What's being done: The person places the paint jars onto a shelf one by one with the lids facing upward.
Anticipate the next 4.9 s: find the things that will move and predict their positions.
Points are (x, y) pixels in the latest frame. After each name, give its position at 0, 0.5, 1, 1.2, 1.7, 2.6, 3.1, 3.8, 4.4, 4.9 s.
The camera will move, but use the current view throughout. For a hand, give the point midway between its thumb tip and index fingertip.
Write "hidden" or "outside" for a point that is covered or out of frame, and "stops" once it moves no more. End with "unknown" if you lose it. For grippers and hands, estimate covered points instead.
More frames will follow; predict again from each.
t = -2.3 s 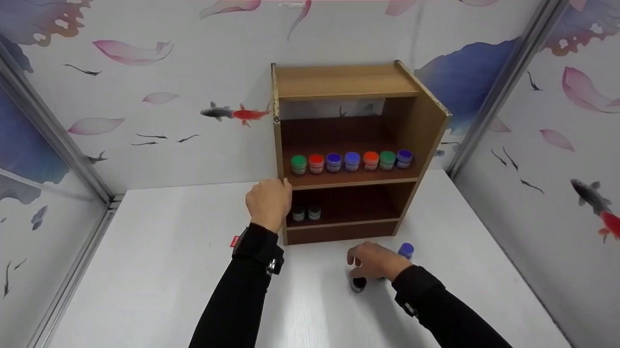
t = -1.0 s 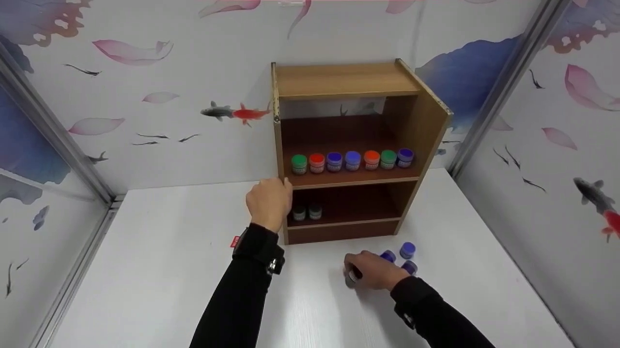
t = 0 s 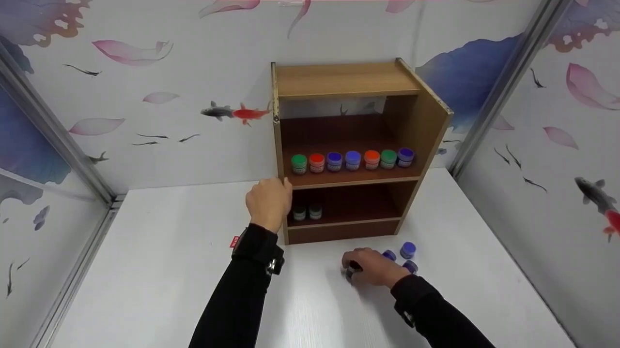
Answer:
black-lidded paint jar: (353, 270) (355, 265) (353, 264) (353, 261) (354, 254) (346, 230) (342, 218) (335, 209) (330, 209) (329, 209)
right hand: (352, 271) (358, 265) (355, 261) (355, 260) (355, 254) (347, 230) (343, 217) (335, 207) stops

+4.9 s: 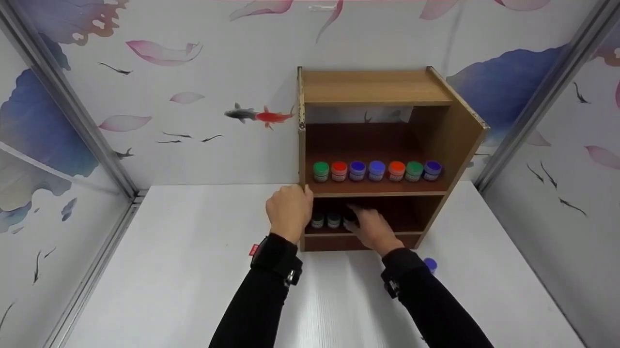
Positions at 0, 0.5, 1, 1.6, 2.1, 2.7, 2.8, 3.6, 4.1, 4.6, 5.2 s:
black-lidded paint jar: (401, 288) (401, 288) (401, 288) (401, 288) (401, 288) (399, 286) (399, 286) (395, 282) (395, 278) stops
right hand: (350, 215) (374, 220) (395, 243) (401, 264) (400, 286) (401, 289) (401, 289) (391, 285) (391, 282) (393, 275) (393, 276)

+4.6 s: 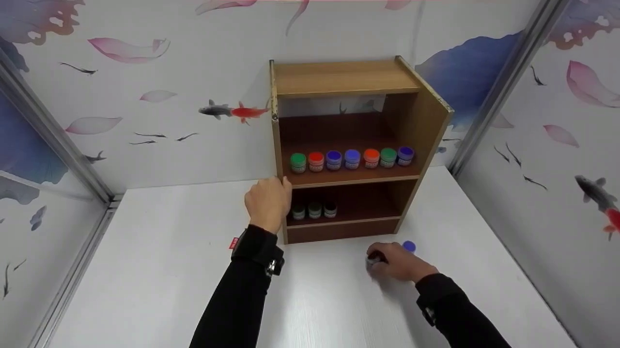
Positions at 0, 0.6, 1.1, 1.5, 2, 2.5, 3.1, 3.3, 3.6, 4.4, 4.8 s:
black-lidded paint jar: (375, 260) (374, 258) (372, 257) (372, 257) (370, 252) (368, 241) (364, 226) (363, 218) (356, 210) (346, 207) (344, 207)
right hand: (374, 259) (374, 260) (372, 258) (371, 259) (371, 250) (369, 240) (364, 226) (363, 218) (358, 209) (348, 205) (346, 206)

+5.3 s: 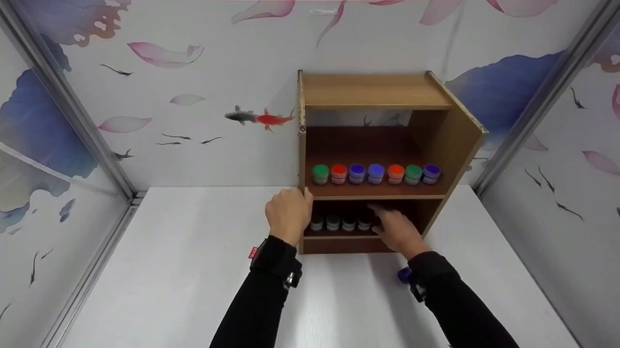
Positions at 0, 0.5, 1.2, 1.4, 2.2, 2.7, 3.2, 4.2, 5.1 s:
dark blue-lidded paint jar: (405, 276) (405, 276) (405, 276) (405, 276) (401, 278) (401, 274) (402, 270) (401, 268) (403, 257)
right hand: (373, 217) (397, 233) (413, 274) (413, 276) (404, 276) (401, 272) (405, 269) (402, 265) (407, 255)

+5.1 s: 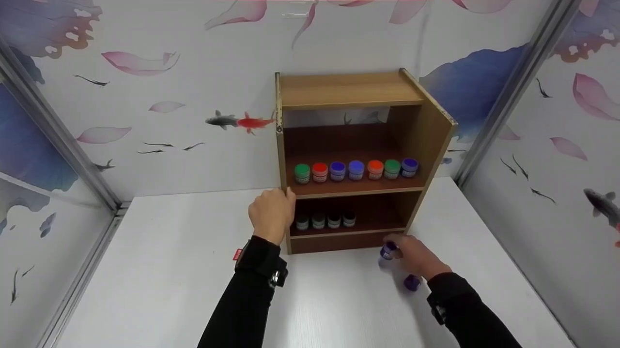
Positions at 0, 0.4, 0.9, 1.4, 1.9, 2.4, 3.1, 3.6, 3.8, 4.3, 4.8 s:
dark blue-lidded paint jar: (388, 250) (388, 245) (386, 234) (379, 225) (368, 219) stops
right hand: (392, 248) (391, 243) (387, 231) (380, 223) (368, 216) (365, 214) (368, 212) (388, 220) (397, 233) (412, 253) (416, 258)

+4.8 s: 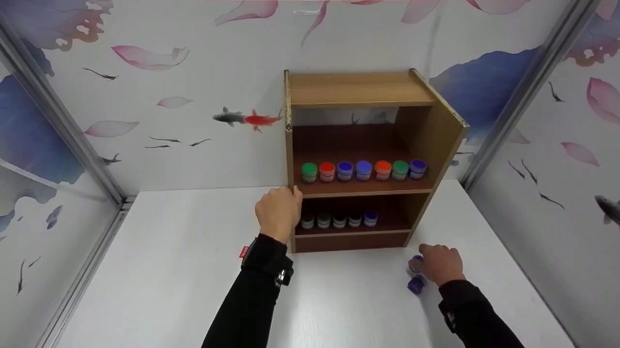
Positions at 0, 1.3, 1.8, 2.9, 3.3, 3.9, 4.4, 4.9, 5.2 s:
violet-blue-lidded paint jar: (416, 264) (406, 262) (403, 259) (396, 246) (393, 238) (390, 223) (385, 218) stops
right hand: (421, 261) (409, 258) (404, 259) (398, 243) (395, 235) (390, 221) (387, 215) stops

